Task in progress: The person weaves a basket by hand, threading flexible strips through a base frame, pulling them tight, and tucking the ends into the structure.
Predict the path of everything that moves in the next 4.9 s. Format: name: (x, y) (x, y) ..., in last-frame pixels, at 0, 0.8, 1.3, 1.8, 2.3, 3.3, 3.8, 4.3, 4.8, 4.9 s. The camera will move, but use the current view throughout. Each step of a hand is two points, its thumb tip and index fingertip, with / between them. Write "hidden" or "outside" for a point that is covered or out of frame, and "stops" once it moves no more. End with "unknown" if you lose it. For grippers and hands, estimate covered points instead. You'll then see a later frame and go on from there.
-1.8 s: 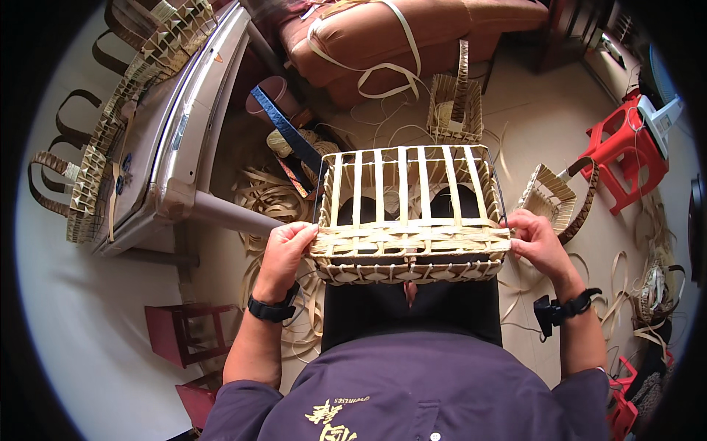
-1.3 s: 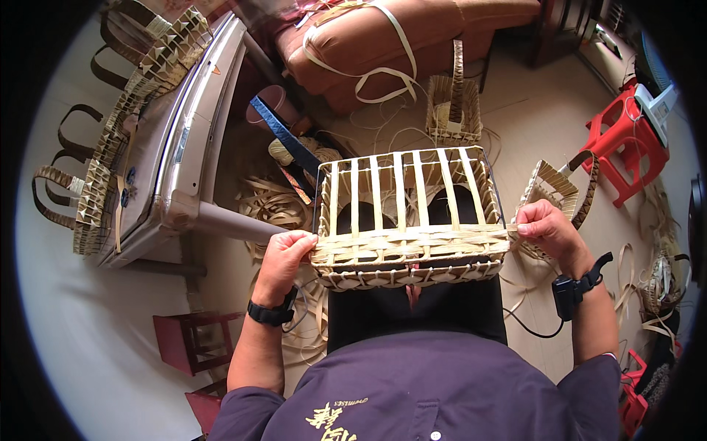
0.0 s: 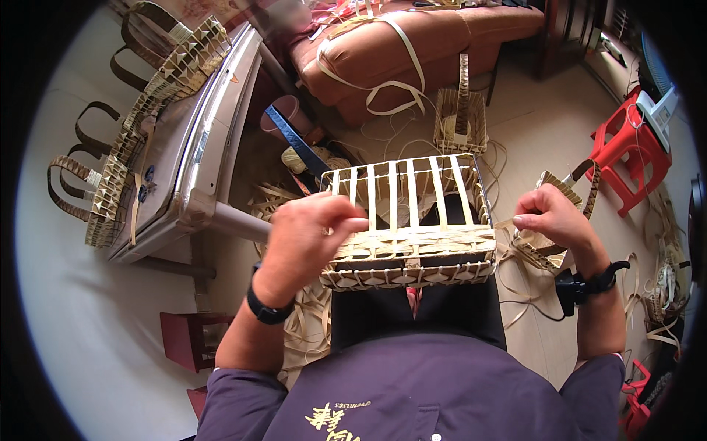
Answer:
long cream weaving strip: (508, 225) (488, 205) (489, 199) (486, 204) (489, 202) (571, 218) (591, 240) (482, 171) (472, 177) (478, 189)
left hand: (369, 231)/(362, 229) (475, 232)/(479, 223) (477, 213)/(484, 185) (476, 241)/(489, 234) (468, 238)/(488, 238) (523, 231)/(528, 223) (539, 222)/(527, 227) (467, 209)/(464, 224) (479, 201)/(480, 205) (477, 201)/(477, 184)
right hand: (522, 231)/(530, 237) (511, 212)/(519, 215) (491, 225)/(498, 233) (495, 224)/(499, 233) (491, 235)/(492, 226) (634, 201)/(645, 210) (686, 245)/(690, 247) (567, 200)/(561, 206) (489, 207)/(494, 217) (489, 212)/(496, 218)

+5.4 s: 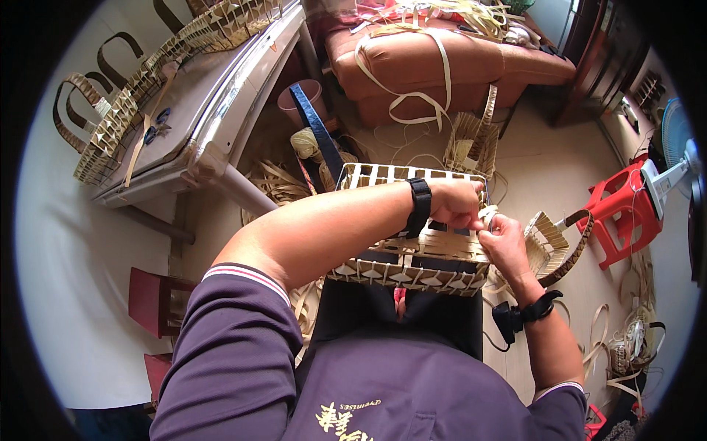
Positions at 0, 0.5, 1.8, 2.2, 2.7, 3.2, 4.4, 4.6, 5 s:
long cream weaving strip: (487, 213) (457, 204) (431, 197) (435, 197) (430, 198) (428, 197) (427, 197) (429, 199) (409, 209)
left hand: (484, 227)/(486, 193) (438, 216)/(437, 198) (401, 205)/(398, 186) (411, 210)/(404, 174) (399, 207)/(394, 161) (395, 205)/(388, 197) (391, 212)/(386, 174) (387, 210)/(379, 180) (362, 222)/(364, 210)
right hand: (491, 238)/(489, 236) (484, 231)/(491, 240) (486, 233)/(496, 243) (490, 232)/(500, 242) (492, 232)/(501, 242) (501, 231)/(503, 237) (505, 229)/(511, 240) (512, 230)/(510, 235) (519, 234)/(517, 239)

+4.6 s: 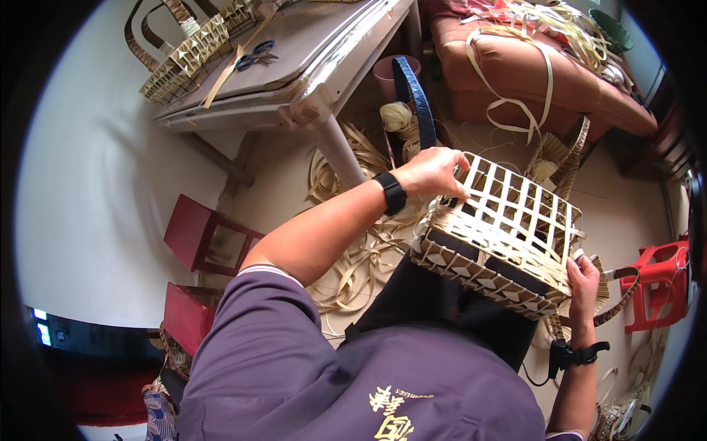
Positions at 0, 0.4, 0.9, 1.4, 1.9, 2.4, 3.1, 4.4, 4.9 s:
long cream weaving strip: (514, 206) (496, 211) (491, 205) (478, 208) (506, 217) (460, 216) (499, 223) (517, 237) (512, 236)
left hand: (472, 204)/(471, 172) (448, 210)/(451, 198) (398, 168)/(398, 177) (364, 198)/(364, 196) (461, 198)/(455, 184) (319, 209)/(320, 212) (438, 200)/(428, 200) (438, 211)/(428, 214) (433, 211)/(422, 216)
right hand: (577, 262)/(574, 267) (581, 268)/(578, 273) (581, 272)/(576, 280) (579, 270)/(582, 287) (585, 275)/(583, 280) (582, 277)/(583, 291) (579, 281)/(580, 287) (597, 284)/(611, 257) (582, 291)/(570, 317)

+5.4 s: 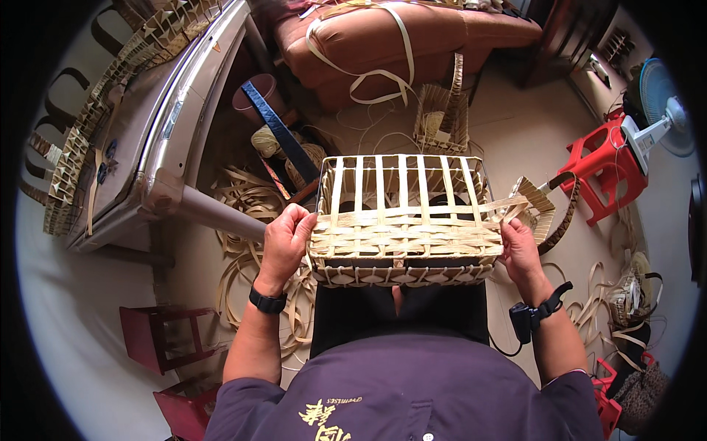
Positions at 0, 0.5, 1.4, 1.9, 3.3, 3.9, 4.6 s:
long cream weaving strip: (414, 211) (418, 212) (395, 215) (407, 209) stops
left hand: (321, 227)/(316, 236) (317, 222)/(309, 230) (248, 236)/(246, 249) (307, 211)/(305, 204) (274, 224)/(264, 213) (289, 223)/(277, 206) (332, 225)/(321, 225)
right hand: (512, 225)/(506, 232) (545, 225)/(545, 227) (571, 211)/(558, 216) (556, 223)/(532, 235) (555, 221)/(538, 228) (544, 219)/(524, 233) (514, 227)/(512, 228)

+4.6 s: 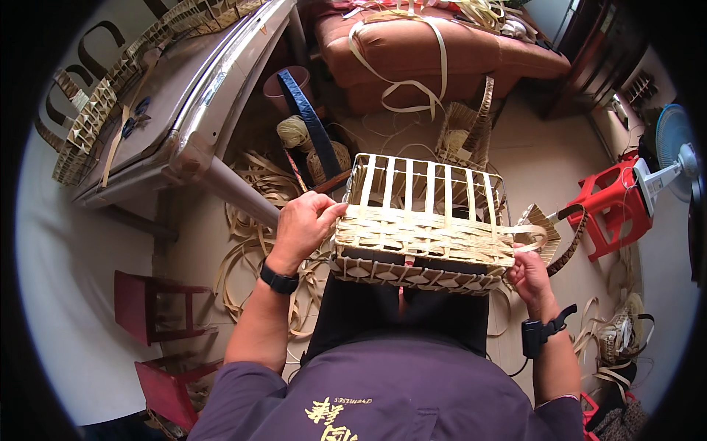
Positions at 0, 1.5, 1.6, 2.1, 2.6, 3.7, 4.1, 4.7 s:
long cream weaving strip: (425, 218) (412, 212) (407, 212) (422, 215) (441, 217) (430, 211) (436, 213) (422, 219)
left hand: (351, 221)/(340, 219) (247, 223)/(242, 233) (241, 229)/(236, 239) (350, 206)/(346, 209) (328, 201)/(311, 209) (251, 246)/(245, 247) (360, 208)/(357, 207) (233, 261)/(228, 261)
right hand: (523, 250)/(521, 251) (538, 238)/(537, 238) (525, 242)/(526, 241) (557, 217)/(546, 229) (595, 247)/(590, 253) (614, 294)/(617, 297) (607, 253)/(609, 255) (618, 290)/(618, 293)

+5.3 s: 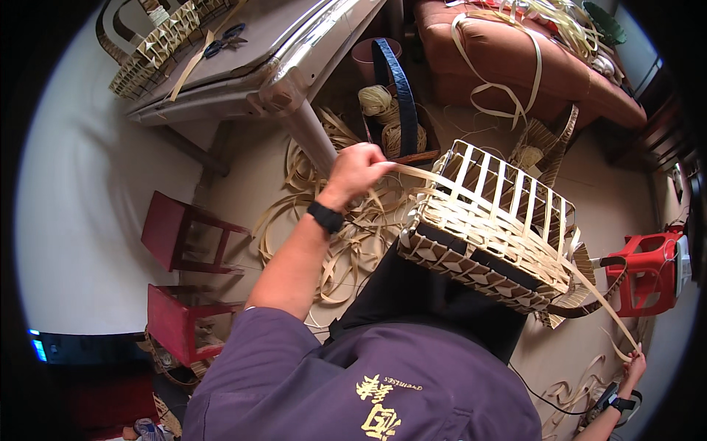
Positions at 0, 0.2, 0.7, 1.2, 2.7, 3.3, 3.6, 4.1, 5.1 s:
partly woven wire-frame basket: (492, 226) (492, 226) (492, 226) (492, 226) (492, 226) (494, 232) (496, 230) (498, 236) (500, 240)
long cream weaving strip: (499, 214) (501, 217) (506, 224) (496, 218) (395, 189) (392, 141) (405, 200) (416, 214) (462, 217)
left hand: (399, 173)/(387, 175) (323, 185)/(314, 189) (424, 181)/(424, 182) (302, 188)/(295, 190) (259, 223)/(261, 224) (357, 180)/(357, 178) (394, 173)/(397, 169) (451, 210)/(445, 220) (474, 227)/(470, 233)
right hand: (639, 310)/(638, 312) (635, 324)/(634, 326) (633, 327)/(631, 328) (641, 331)/(638, 331) (596, 299)/(590, 303) (583, 291)/(574, 299) (584, 291)/(574, 297) (590, 287)/(581, 298) (488, 212)/(480, 219)

